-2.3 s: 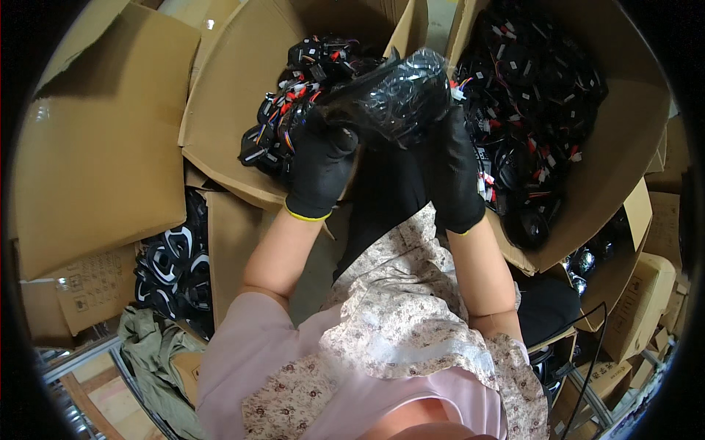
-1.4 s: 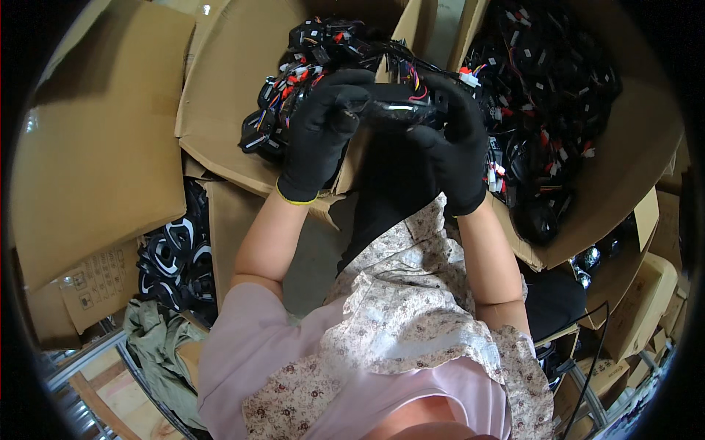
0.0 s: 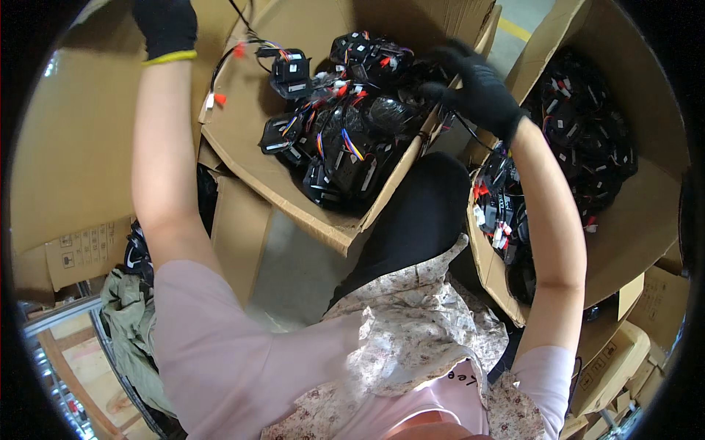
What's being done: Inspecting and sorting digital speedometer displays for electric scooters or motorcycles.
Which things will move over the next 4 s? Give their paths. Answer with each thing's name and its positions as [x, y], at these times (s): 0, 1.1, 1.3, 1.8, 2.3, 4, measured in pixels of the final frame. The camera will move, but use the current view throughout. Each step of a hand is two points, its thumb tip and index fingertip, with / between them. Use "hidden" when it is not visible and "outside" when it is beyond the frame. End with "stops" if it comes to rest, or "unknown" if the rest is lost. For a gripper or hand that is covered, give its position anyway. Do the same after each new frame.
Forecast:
black digital speedometer with wires: hidden [563, 210] [576, 169] [524, 57] outside [539, 228]
left hand: outside [436, 88]/[448, 80] [405, 151]/[422, 143] [377, 39]/[377, 38] [402, 67]/[402, 45] [597, 197]/[596, 196]
right hand: [428, 89]/[430, 54] [648, 210]/[648, 185] [672, 187]/[667, 159] unknown

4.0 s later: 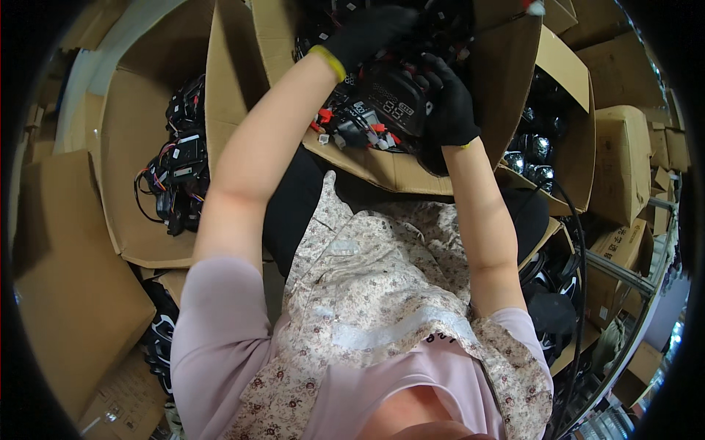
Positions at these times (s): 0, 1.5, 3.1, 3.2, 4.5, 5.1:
black digital speedometer with wires: [394, 101] [401, 71] [412, 104] [412, 102] [409, 103] [402, 95]
clear speedometer cover in plastic film: hidden [435, 57] [477, 83] [464, 84] [429, 84] [423, 83]
left hand: [415, 24]/[419, 25] [389, 67]/[400, 53] [412, 115]/[419, 100] [406, 105]/[416, 92] [424, 102]/[424, 83] [387, 95]/[397, 67]
right hand: [441, 66]/[419, 60] [455, 96]/[449, 71] [475, 114]/[488, 66] [454, 119]/[483, 66] [400, 122]/[447, 64] [394, 131]/[435, 64]

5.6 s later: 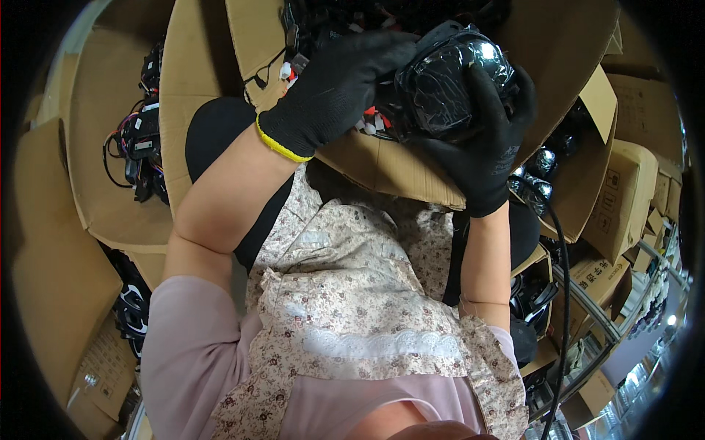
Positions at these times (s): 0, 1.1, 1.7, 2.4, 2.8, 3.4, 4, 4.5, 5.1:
black digital speedometer with wires: [424, 90] [452, 97] [470, 93] [477, 90] [474, 85] [469, 97] [463, 105] [473, 112] [461, 89]
clear speedometer cover in plastic film: [454, 82] [480, 93] [500, 81] [501, 83] [493, 90] [487, 96] [460, 113] [462, 130] [463, 101]
left hand: [394, 78]/[420, 50] [445, 108]/[462, 64] [453, 150]/[470, 95] [443, 134]/[470, 82] [430, 106]/[446, 49] [433, 127]/[461, 71] [435, 101]/[426, 68] [433, 121]/[446, 84] [443, 106]/[452, 43]
right hand: [418, 129]/[473, 66] [416, 137]/[509, 89] [451, 123]/[523, 76] [445, 118]/[522, 57] [427, 123]/[526, 72] [420, 125]/[513, 74] [514, 120]/[506, 96] [462, 132]/[509, 95] [459, 119]/[486, 85]

